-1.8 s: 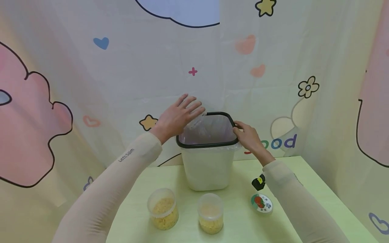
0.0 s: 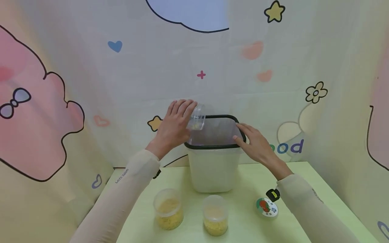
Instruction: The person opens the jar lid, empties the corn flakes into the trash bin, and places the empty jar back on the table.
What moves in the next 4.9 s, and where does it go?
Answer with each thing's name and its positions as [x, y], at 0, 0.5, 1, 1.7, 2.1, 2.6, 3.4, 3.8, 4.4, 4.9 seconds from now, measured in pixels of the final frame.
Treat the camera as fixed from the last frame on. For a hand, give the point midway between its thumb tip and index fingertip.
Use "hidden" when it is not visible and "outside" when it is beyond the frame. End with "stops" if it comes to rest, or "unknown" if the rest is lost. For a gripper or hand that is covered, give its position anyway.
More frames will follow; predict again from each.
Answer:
small clear open plastic jar: [196, 117] [196, 119] [197, 122] [203, 134] [204, 147] [205, 158] [214, 176] [223, 185] [238, 191] [246, 196]
left hand: [193, 117] [192, 118] [193, 122] [199, 134] [201, 146] [204, 156] [214, 173] [223, 181] [236, 186] [245, 190]
right hand: [233, 130] [232, 135] [233, 143] [238, 154] [242, 162] [244, 174] [252, 188] [256, 193] [265, 198] [269, 201]

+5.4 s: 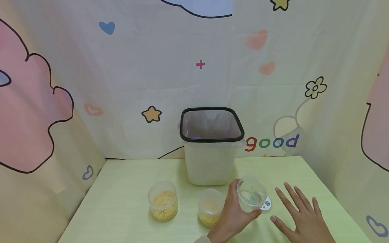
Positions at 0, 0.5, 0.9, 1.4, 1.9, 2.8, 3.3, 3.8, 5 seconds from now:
small clear open plastic jar: [251, 194] [254, 198] [254, 200] stops
left hand: [249, 189] [251, 193] [250, 195] [249, 198] [249, 200] [250, 196] [252, 185] [255, 180] [233, 179]
right hand: [269, 197] [270, 198] [270, 199] [269, 200] [269, 200] [268, 198] [272, 193] [270, 191] [253, 186]

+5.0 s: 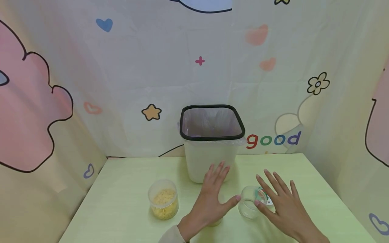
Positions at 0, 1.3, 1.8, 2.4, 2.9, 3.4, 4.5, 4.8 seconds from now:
small clear lidded jar of corn flakes: [211, 206] [211, 206] [211, 206] [211, 205] [211, 204] [211, 204] [212, 195] [212, 194]
right hand: [253, 185] [230, 183] unknown

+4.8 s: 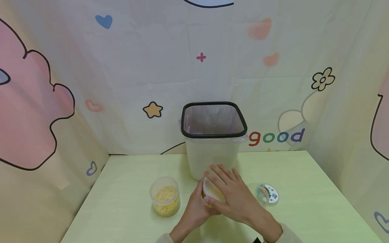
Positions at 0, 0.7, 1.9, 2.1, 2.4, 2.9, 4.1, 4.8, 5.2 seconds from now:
right hand: [205, 181] [203, 183] [204, 189] [204, 188] [205, 178] [207, 178] [212, 193] [211, 175] [210, 179]

